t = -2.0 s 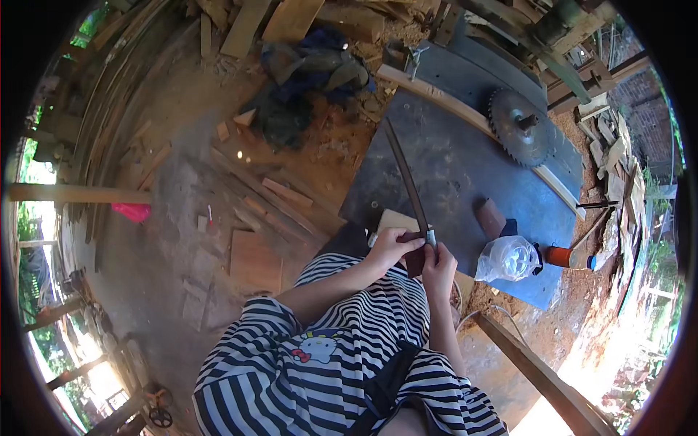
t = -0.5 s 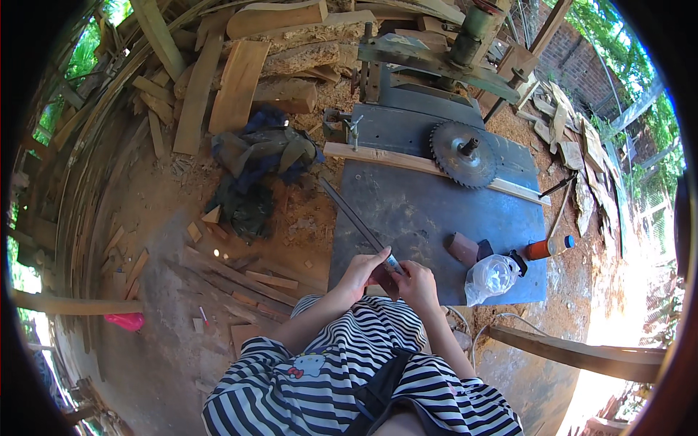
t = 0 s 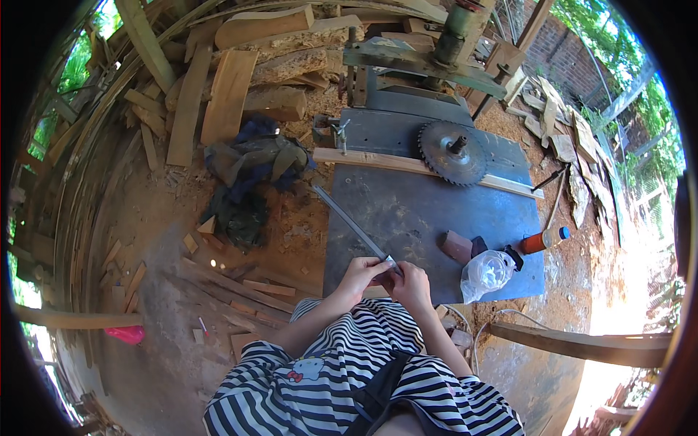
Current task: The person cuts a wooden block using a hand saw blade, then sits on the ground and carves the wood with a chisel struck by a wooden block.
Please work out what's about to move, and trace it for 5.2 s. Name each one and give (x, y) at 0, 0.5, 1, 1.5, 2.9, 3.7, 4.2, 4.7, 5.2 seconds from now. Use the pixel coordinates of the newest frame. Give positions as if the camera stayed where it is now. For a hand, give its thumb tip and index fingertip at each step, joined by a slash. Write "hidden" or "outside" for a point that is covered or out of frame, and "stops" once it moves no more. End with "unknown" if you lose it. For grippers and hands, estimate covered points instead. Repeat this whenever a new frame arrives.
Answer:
hacksaw blade: (356, 230) (365, 215) (356, 216) (354, 220) (373, 220) (375, 207) (370, 208) (376, 203) (375, 201)
reddish-brown sandpaper piece: (385, 279) (384, 276) (388, 264) (391, 273) (388, 271) stops
left hand: (389, 262)/(393, 266) (387, 264)/(392, 259) (393, 252)/(393, 255) (385, 257)/(387, 255) (385, 252)/(380, 256) (385, 242)/(384, 246) (387, 233)/(383, 235) (390, 234)/(386, 235) (399, 233)/(395, 234)
right hand: (394, 274)/(395, 269) (396, 269)/(399, 264) (400, 260)/(400, 257) (392, 267)/(390, 268) (394, 255)/(397, 250) (398, 259)/(395, 254) (403, 247)/(392, 254) (404, 249)/(394, 250) (399, 253)/(397, 254)

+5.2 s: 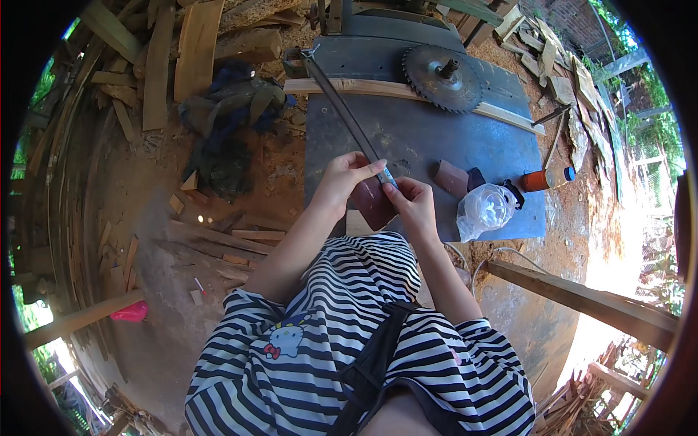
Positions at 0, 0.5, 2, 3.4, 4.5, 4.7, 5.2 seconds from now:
hacksaw blade: (352, 128) (348, 131) (336, 145) (339, 153) (339, 152) (333, 153) (314, 161)
left hand: (382, 163)/(378, 165) (380, 169)/(379, 175) (382, 182)/(381, 183) (375, 190)/(377, 189) (377, 187)/(379, 190) stops

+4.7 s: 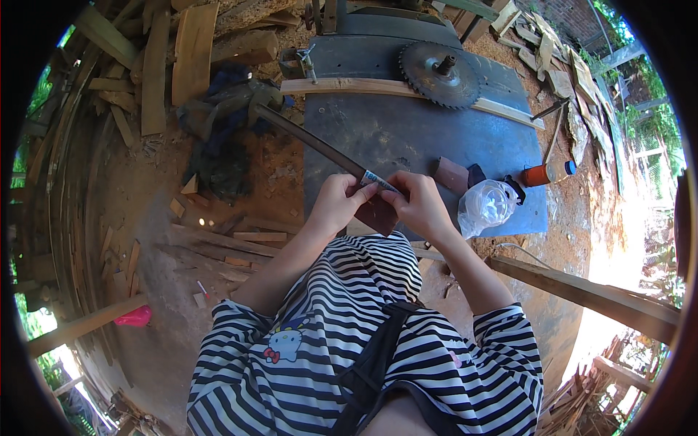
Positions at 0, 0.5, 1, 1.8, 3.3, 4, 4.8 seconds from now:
hacksaw blade: (330, 153) (312, 161) (306, 170) (310, 152) (311, 170) (348, 192) (390, 208)
reddish-brown sandpaper piece: (377, 213) (372, 205) (372, 207) (373, 208) (354, 216) (374, 261) hidden
pointed wooden block: (359, 227) (359, 227) (359, 227) (359, 227) (359, 227) (359, 227) (373, 219)
left hand: (374, 187)/(374, 193) (375, 183)/(378, 191) (368, 186)/(371, 190) (363, 191)/(367, 188) (357, 200)/(361, 205) (371, 246)/(375, 243) (370, 201)/(364, 204)
right hand: (385, 194)/(388, 189) (390, 194)/(389, 188) (382, 197)/(376, 183) (379, 194)/(379, 187) (370, 218)/(365, 201) (374, 250)/(365, 252) (405, 252)/(409, 258)

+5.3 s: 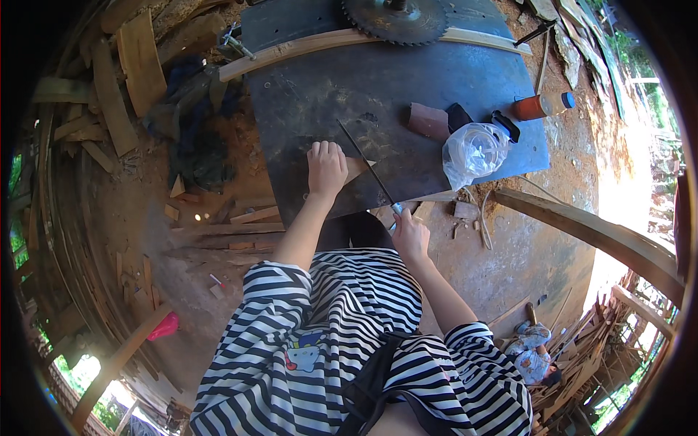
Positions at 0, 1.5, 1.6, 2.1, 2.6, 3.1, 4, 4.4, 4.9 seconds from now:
hacksaw blade: (371, 170) (377, 164) (382, 176) (385, 188) (374, 166) (387, 184) (375, 162) (378, 173) (371, 161)
pointed wooden block: (348, 170) (350, 159) (350, 160) (349, 161) (351, 161) (348, 149) stops
left hand: (340, 148)/(336, 154) (341, 139)/(339, 144) (337, 139)/(335, 144) (338, 139)/(335, 143) (340, 135)/(337, 140) (336, 123)/(333, 129) stops
right hand: (396, 216)/(402, 220) (396, 208)/(401, 210) (404, 223)/(407, 222) (405, 231)/(410, 233) (394, 211)/(399, 212) (406, 227)/(412, 230) (387, 201)/(392, 206) (392, 218)/(397, 221) (387, 206)/(391, 211)

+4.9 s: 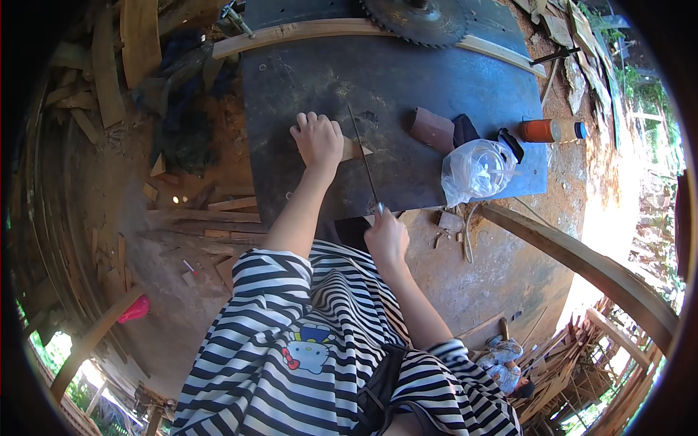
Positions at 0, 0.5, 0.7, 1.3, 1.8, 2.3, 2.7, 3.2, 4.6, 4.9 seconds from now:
hacksaw blade: (365, 163) (371, 178) (364, 157) (363, 154) (368, 181) (363, 155) (366, 166) (371, 176) (379, 148) (376, 152)
pointed wooden block: (345, 149) (345, 148) (345, 148) (345, 148) (345, 150) (346, 146) (349, 150) (344, 141) (350, 127) (352, 129)
left hand: (329, 119)/(325, 125) (329, 119)/(326, 127) (331, 118)/(327, 126) (330, 116)/(326, 124) (331, 118)/(325, 125) (333, 116)/(328, 124) (342, 116)/(336, 123) (331, 110)/(326, 117) (346, 136)/(348, 122) (346, 136)/(348, 123)
right hand: (377, 214)/(380, 220) (381, 224)/(384, 230) (373, 205)/(377, 209) (375, 205)/(377, 210) (378, 222)/(381, 226) (373, 204)/(377, 207) (371, 212)/(374, 217) (380, 221)/(383, 225) (388, 195)/(392, 201) (383, 198)/(387, 203)

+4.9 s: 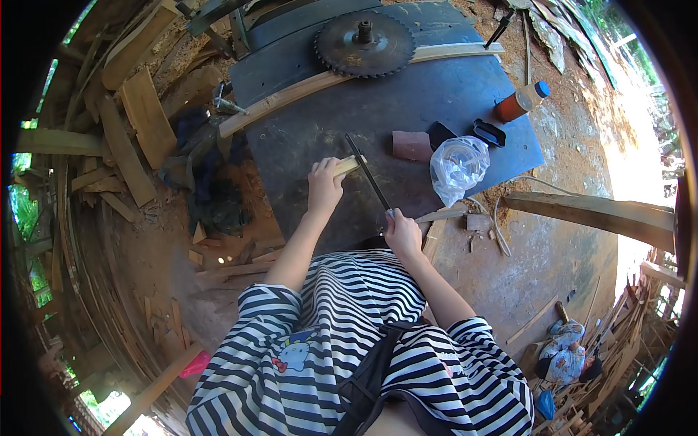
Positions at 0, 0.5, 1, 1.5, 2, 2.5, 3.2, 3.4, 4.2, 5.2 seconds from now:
hacksaw blade: (372, 180) (362, 165) (386, 172) (336, 175) (320, 182) (310, 183) (340, 162) (355, 153) (366, 176) (371, 170)
reddish-brown sandpaper piece: hidden hidden hidden hidden hidden (359, 246) (367, 245) (383, 231) hidden hidden
pointed wooden block: (345, 167) (344, 165) (345, 178) (341, 190) (341, 190) (341, 190) (341, 190) (341, 190) (348, 184) (357, 187)
left hand: (342, 174)/(340, 164) (342, 172)/(340, 163) (348, 199)/(346, 183) (359, 187)/(363, 183) (346, 199)/(355, 193) (342, 236)/(349, 226) (363, 217)/(368, 217) (374, 206)/(379, 208) (338, 174)/(335, 177) (347, 173)/(345, 176)
right hand: (388, 216)/(394, 219) (379, 204)/(383, 209) (397, 213)/(398, 221) (369, 223)/(377, 220) (361, 232)/(368, 228) (349, 234)/(350, 232) (364, 229)/(365, 240) (377, 216)/(377, 228) (387, 219)/(393, 221) (384, 214)/(389, 213)

